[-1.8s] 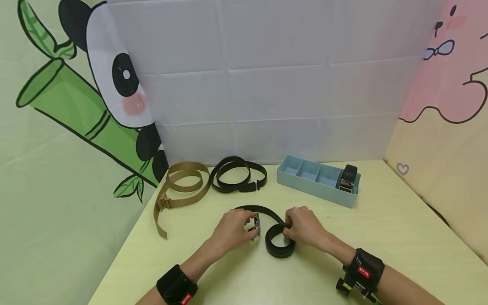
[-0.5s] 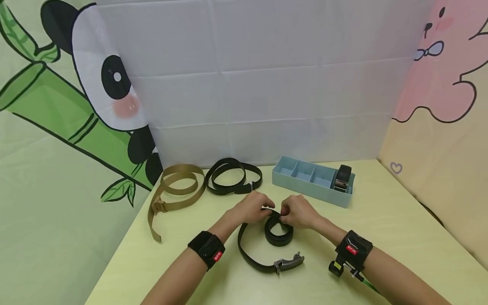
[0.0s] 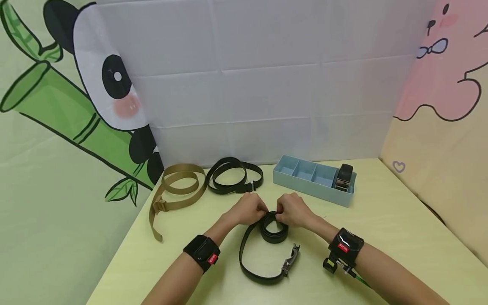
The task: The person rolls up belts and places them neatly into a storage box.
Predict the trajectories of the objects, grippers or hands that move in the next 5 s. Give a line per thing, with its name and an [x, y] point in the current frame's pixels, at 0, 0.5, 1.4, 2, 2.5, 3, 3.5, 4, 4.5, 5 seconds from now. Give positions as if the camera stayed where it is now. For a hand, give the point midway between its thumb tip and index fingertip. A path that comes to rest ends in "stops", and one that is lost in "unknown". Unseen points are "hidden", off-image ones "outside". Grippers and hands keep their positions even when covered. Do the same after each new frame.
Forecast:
left hand: [259, 213] [256, 219] [251, 226] [250, 235] [250, 235] [251, 237] [251, 238] [252, 238] [258, 227] [256, 225]
right hand: [271, 216] [265, 218] [299, 243] [271, 206] [288, 235] [292, 240] [268, 226] [265, 234] [266, 234] [267, 221]

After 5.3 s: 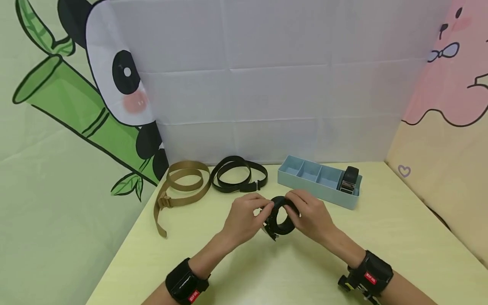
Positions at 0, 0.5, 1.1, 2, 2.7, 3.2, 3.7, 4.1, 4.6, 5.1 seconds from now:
black leather belt with metal buckle: [281, 216] [285, 210] [286, 216] [292, 204] [326, 170] [330, 162] [331, 173] [330, 177] stops
left hand: [266, 207] [266, 208] [274, 223] [283, 211] [314, 173] [319, 166] [321, 177] [320, 183] [319, 183] [310, 178]
right hand: [278, 203] [290, 193] [287, 196] [291, 206] [320, 172] [323, 169] [327, 180] [328, 181] [326, 182] [324, 181]

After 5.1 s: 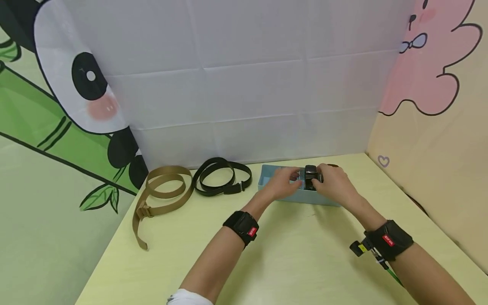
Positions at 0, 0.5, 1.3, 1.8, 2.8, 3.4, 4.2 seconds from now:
black belt with black buckle: [221, 177] [221, 177] [221, 181] [224, 205] [252, 219] [261, 220] [265, 220]
left hand: [293, 176] [229, 184] [209, 201] [202, 229] [197, 237] [206, 226] [212, 221]
right hand: [307, 179] [259, 196] [229, 195] [246, 229] [309, 236] stops

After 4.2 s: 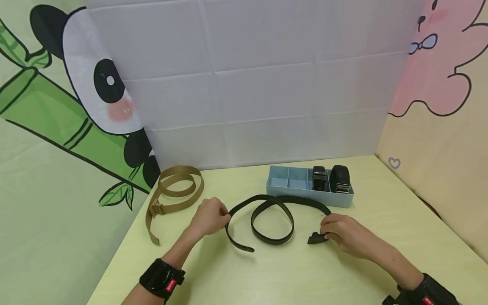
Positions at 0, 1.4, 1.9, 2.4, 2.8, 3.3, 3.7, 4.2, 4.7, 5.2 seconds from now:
black belt with black buckle: [273, 218] [259, 236] [263, 237] [264, 237] [264, 234] [267, 235] [263, 236] [262, 241] [265, 240] [288, 239]
left hand: [222, 218] [224, 228] [231, 238] unknown
right hand: [316, 235] [323, 233] [322, 233] [318, 232] [284, 245] [277, 253] [269, 238] [236, 215] [257, 215] [303, 216]

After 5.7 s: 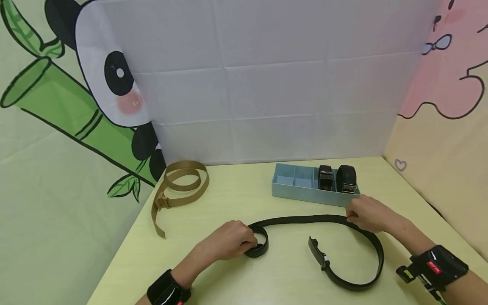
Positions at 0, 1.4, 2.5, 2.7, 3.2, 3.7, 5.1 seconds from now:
black belt with black buckle: [309, 237] [282, 245] [287, 254] [286, 255] [286, 255] [282, 252] [268, 246]
left hand: [243, 247] [244, 250] [249, 246] [249, 246] [253, 243] [251, 252] [217, 225]
right hand: [342, 221] [257, 214] [265, 221] [258, 223] [262, 224] [272, 216] [278, 237]

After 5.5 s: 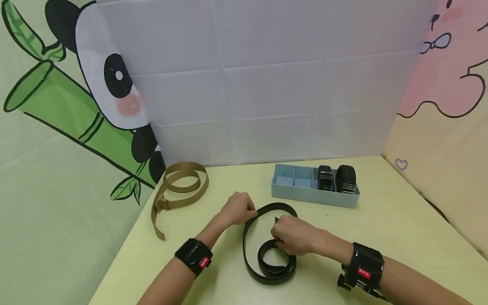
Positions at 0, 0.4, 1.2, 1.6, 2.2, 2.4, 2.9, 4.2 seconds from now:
black belt with black buckle: [272, 250] [275, 250] [272, 250] [273, 246] [275, 249] [275, 249] [277, 240] [270, 239]
left hand: [247, 215] [266, 213] [231, 255] [247, 229] [258, 236] [257, 237] [249, 229] [251, 223]
right hand: [273, 243] [273, 243] [274, 243] [272, 243] [271, 237] [269, 236] [302, 252] [281, 241]

